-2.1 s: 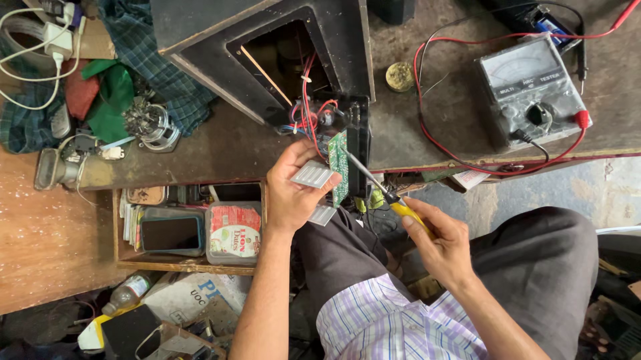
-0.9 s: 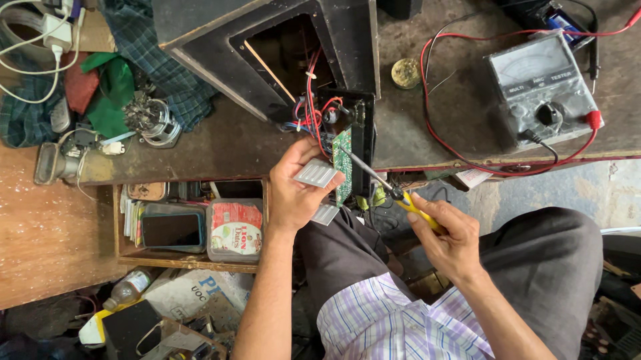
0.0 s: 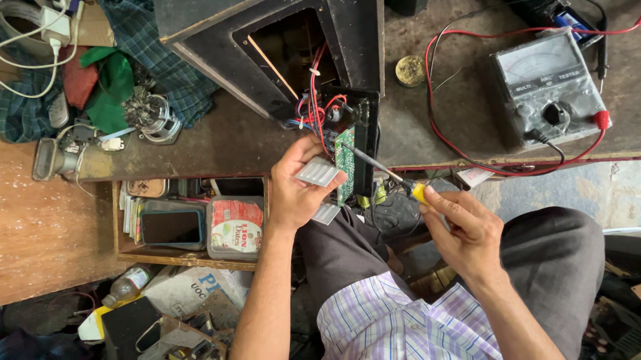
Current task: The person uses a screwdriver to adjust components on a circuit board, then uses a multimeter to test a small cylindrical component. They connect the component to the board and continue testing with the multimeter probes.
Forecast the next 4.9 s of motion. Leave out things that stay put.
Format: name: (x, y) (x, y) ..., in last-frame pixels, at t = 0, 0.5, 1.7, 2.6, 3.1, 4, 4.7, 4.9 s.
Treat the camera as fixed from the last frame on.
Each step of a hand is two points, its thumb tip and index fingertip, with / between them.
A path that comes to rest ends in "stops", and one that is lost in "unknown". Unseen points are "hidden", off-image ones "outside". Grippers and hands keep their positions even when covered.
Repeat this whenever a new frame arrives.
yellow-handled soldering iron: (412, 187) (412, 192) (454, 193) (415, 198) (410, 197) (418, 198) (522, 196) (494, 188)
left hand: (346, 175)/(330, 134) (351, 176)/(327, 130) (352, 174)/(333, 129) (351, 176)/(339, 137) (350, 176)/(341, 142) (350, 179)/(340, 129) (347, 179)/(333, 127) (349, 178)/(328, 132)
right hand: (425, 210)/(426, 189) (423, 214)/(426, 191) (466, 221)/(474, 199) (430, 222)/(436, 201) (425, 221)/(429, 200) (434, 231)/(437, 204) (541, 229)/(554, 213) (504, 230)/(515, 206)

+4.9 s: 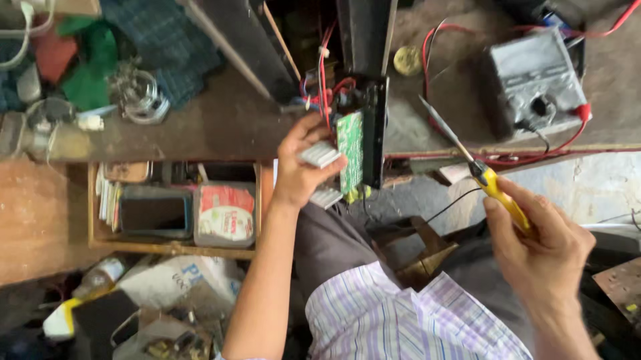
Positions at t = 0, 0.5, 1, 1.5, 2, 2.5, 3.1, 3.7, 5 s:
yellow-handled soldering iron: (481, 173) (409, 187) (407, 185) (408, 185) (411, 185) (413, 186) (518, 197) (419, 193) (411, 185)
left hand: (346, 164)/(327, 120) (345, 164)/(331, 117) (344, 163)/(330, 118) (347, 162)/(329, 118) (351, 162)/(347, 131) (338, 166)/(342, 115) (291, 127)/(338, 116) (319, 117)/(335, 117) (326, 126)/(340, 116)
right hand: (489, 211)/(499, 189) (422, 213)/(429, 190) (420, 214)/(424, 190) (421, 214)/(425, 189) (424, 216)/(428, 189) (429, 218)/(431, 191) (522, 223)/(537, 200) (433, 218)/(440, 198) (425, 211)/(428, 190)

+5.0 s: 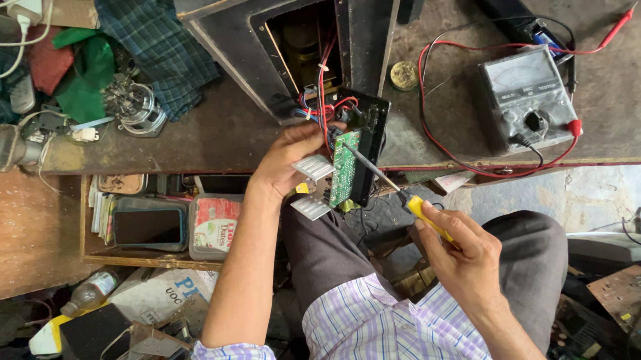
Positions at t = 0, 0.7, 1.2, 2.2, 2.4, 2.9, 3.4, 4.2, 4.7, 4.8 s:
yellow-handled soldering iron: (407, 198) (413, 199) (436, 206) (406, 199) (408, 198) (398, 194) (401, 199) (515, 237) (528, 214) (506, 210)
green circuit board with heat sinks and black panel: (345, 168) (347, 167) (341, 167) (341, 166) (340, 166) (337, 165) (340, 165) (335, 162) (353, 158) (353, 158)
small black cylindrical capacitor: hidden hidden hidden hidden hidden (312, 139) (312, 137) (322, 169) (333, 202) (356, 210)
left hand: (322, 139)/(336, 128) (326, 137)/(339, 129) (304, 129)/(323, 126) (297, 133)/(318, 122) (299, 130)/(326, 130) (303, 133)/(326, 129) (303, 130)/(326, 130) (273, 138)/(294, 136) (309, 199)/(339, 199) (335, 203)/(365, 205)
right hand: (421, 225)/(424, 203) (432, 229)/(435, 207) (450, 233)/(458, 212) (421, 227)/(425, 205) (428, 228)/(431, 206) (410, 221)/(414, 204) (414, 226)/(418, 208) (518, 262)/(531, 245) (506, 225)/(521, 213) (487, 223)/(504, 210)

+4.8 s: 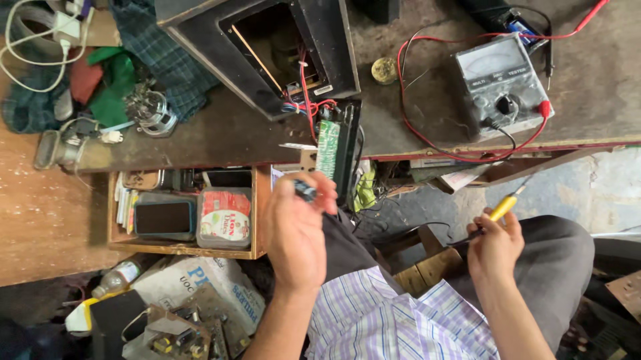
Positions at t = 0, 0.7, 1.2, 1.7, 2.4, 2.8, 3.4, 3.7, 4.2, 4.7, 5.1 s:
yellow-handled soldering iron: (505, 205) (471, 166) hidden hidden hidden hidden hidden hidden hidden hidden hidden
small black cylindrical capacitor: (304, 189) (399, 173) (393, 172) (399, 139) (409, 123) (418, 120) (377, 182) (352, 219) (421, 256) (422, 236) (423, 222)
red multimeter probe: (592, 14) (592, 14) (592, 14) (592, 14) (619, 7) outside outside outside (448, 223) (547, 241) (575, 250)
black multimeter probe: (549, 59) (549, 59) (549, 59) (549, 59) (549, 59) (568, 20) (520, 97) (490, 146) (427, 249) (513, 269) (554, 241)
left hand: (284, 182)/(313, 185) (384, 172)/(401, 168) (385, 177)/(393, 160) (397, 132)/(390, 131) (419, 120)/(404, 117) (430, 117)/(416, 114) (407, 141)/(402, 136) (339, 213)/(351, 209) (407, 240)/(421, 251) (477, 291)/(471, 282) (413, 217)/(422, 216)
right hand: (484, 219)/(504, 205) (458, 174)/(474, 158) (454, 150)/(456, 148) (462, 197)/(467, 190) (544, 80)/(566, 32) (564, 45)/(581, 46) outside outside (472, 247)/(484, 207) (538, 239)/(509, 218) (547, 249)/(531, 231)

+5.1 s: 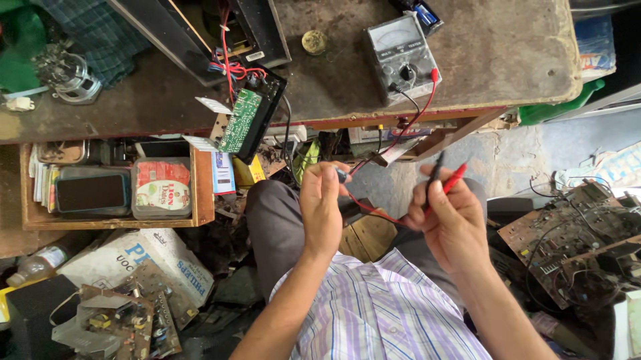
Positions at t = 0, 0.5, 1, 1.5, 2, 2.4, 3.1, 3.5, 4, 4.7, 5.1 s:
small black cylindrical capacitor: (340, 175) (342, 178) (349, 183) (346, 183) (405, 241) (419, 231) (350, 199) (337, 191) (412, 216) (364, 230) (345, 183)
red multimeter probe: (452, 181) (415, 203) (407, 205) (405, 205) (438, 170) (421, 174) (421, 174) (421, 174) (421, 174) (396, 181) (372, 201)
black multimeter probe: (436, 173) (385, 194) (374, 200) (372, 200) (421, 174) hidden hidden hidden hidden (400, 172) (389, 202)
left hand: (330, 170)/(339, 170) (330, 174)/(340, 169) (334, 179)/(348, 177) (348, 188)/(344, 174) (399, 247)/(398, 235) (421, 234)/(417, 226) (350, 199)/(352, 191) (335, 191)/(339, 183) (411, 221)/(410, 209) (359, 236)/(355, 221) (338, 185)/(346, 179)
right hand: (436, 186)/(425, 174) (399, 213)/(392, 198) (390, 214)/(382, 200) (390, 214)/(381, 201) (419, 184)/(416, 156) (603, 209)/(591, 207) outside outside outside (411, 180)/(399, 167) (387, 213)/(381, 201)

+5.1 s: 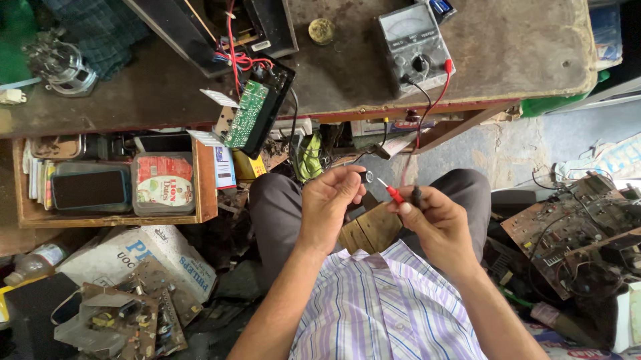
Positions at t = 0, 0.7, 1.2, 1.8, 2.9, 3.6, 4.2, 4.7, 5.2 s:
small black cylindrical capacitor: (364, 176) (373, 178) (376, 180) (372, 179) (392, 194) (377, 187) (374, 192) (373, 191) (379, 192)
red multimeter probe: (395, 195) (398, 195) (398, 194) (395, 194) (411, 187) (410, 197) (408, 207) (400, 193) (404, 193)
black multimeter probe: (417, 196) (414, 194) (413, 194) (409, 192) (423, 184) (429, 198) (444, 189) (401, 200) (403, 200)
left hand: (357, 178)/(364, 172) (375, 188)/(370, 173) (367, 181)/(375, 176) (372, 185)/(370, 172) (393, 203)/(397, 180) (374, 194)/(385, 178) (380, 195)/(385, 184) (382, 193)/(386, 181) (387, 196)/(392, 183)
right hand: (406, 207)/(399, 195) (405, 204)/(396, 192) (405, 203)/(396, 191) (401, 203)/(391, 191) (405, 197)/(398, 190) (417, 209)/(407, 196) (432, 194)/(428, 176) (407, 209)/(404, 189) (406, 207)/(408, 185)

